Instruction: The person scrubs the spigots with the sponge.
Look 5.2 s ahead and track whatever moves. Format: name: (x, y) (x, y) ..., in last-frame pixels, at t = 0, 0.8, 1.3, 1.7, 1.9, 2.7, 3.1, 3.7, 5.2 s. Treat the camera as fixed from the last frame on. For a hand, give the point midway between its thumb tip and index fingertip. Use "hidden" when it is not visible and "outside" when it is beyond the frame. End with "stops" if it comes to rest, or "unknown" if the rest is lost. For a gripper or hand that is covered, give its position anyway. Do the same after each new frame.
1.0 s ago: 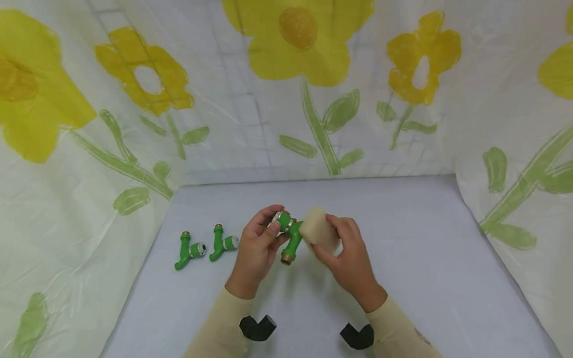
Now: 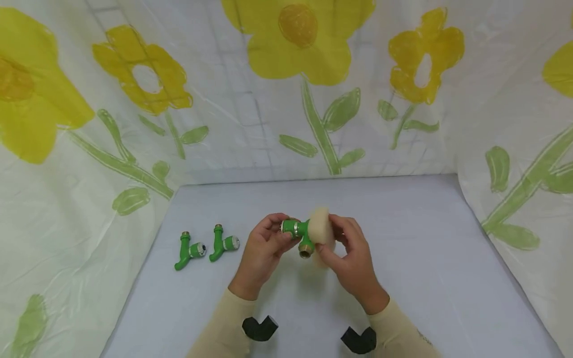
green spigot: (302, 233) (300, 231) (300, 232) (297, 233) (300, 237) (297, 224) (304, 228) (294, 222) (302, 232)
beige sponge: (321, 232) (323, 225) (320, 230) (315, 231) (321, 224) (314, 231) (331, 216) (316, 231) (335, 218)
left hand: (286, 225) (285, 225) (289, 233) (292, 236) (299, 237) (299, 235) (297, 236) (295, 236) (290, 237)
right hand: (317, 231) (322, 226) (317, 232) (314, 231) (320, 226) (318, 229) (325, 222) (322, 229) (336, 221)

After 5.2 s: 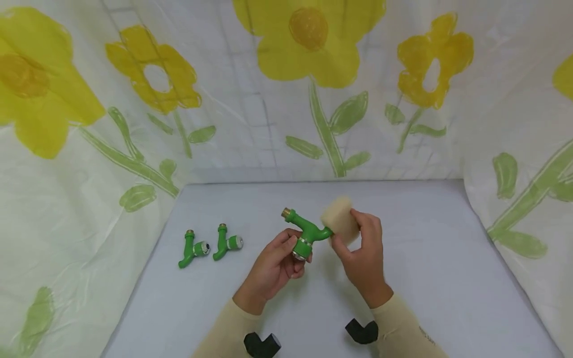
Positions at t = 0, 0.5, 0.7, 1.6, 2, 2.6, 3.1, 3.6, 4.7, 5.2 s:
green spigot: (307, 233) (310, 215) (302, 233) (309, 245) (306, 252) (307, 248) (296, 260) (307, 250) (304, 246) (304, 245)
beige sponge: (340, 220) (312, 239) (319, 234) (326, 225) (321, 232) (331, 228) (314, 243) (324, 237) (325, 230) (326, 228)
left hand: (295, 238) (297, 233) (303, 236) (309, 251) (312, 254) (310, 253) (292, 234) (305, 242) (304, 242) (301, 239)
right hand: (341, 222) (319, 239) (317, 237) (327, 229) (326, 232) (327, 231) (314, 242) (322, 230) stops

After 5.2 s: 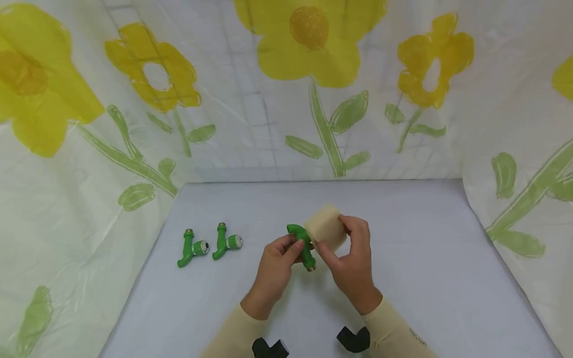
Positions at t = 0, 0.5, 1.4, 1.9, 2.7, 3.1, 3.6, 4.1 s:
green spigot: (304, 245) (303, 244) (301, 235) (298, 237) (296, 230) (294, 233) (299, 243) (294, 229)
beige sponge: (326, 228) (325, 228) (322, 225) (323, 230) (322, 231) (314, 229) (316, 227) (322, 226)
left hand: (301, 239) (299, 236) (304, 236) (299, 239) (294, 230) (291, 231) (304, 239) (295, 233)

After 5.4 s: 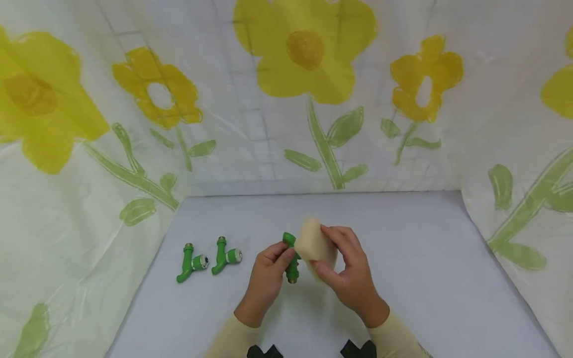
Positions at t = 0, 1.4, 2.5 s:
beige sponge: (315, 246) (323, 231) hidden
left hand: (293, 249) (281, 241) unknown
right hand: (315, 244) (321, 234) unknown

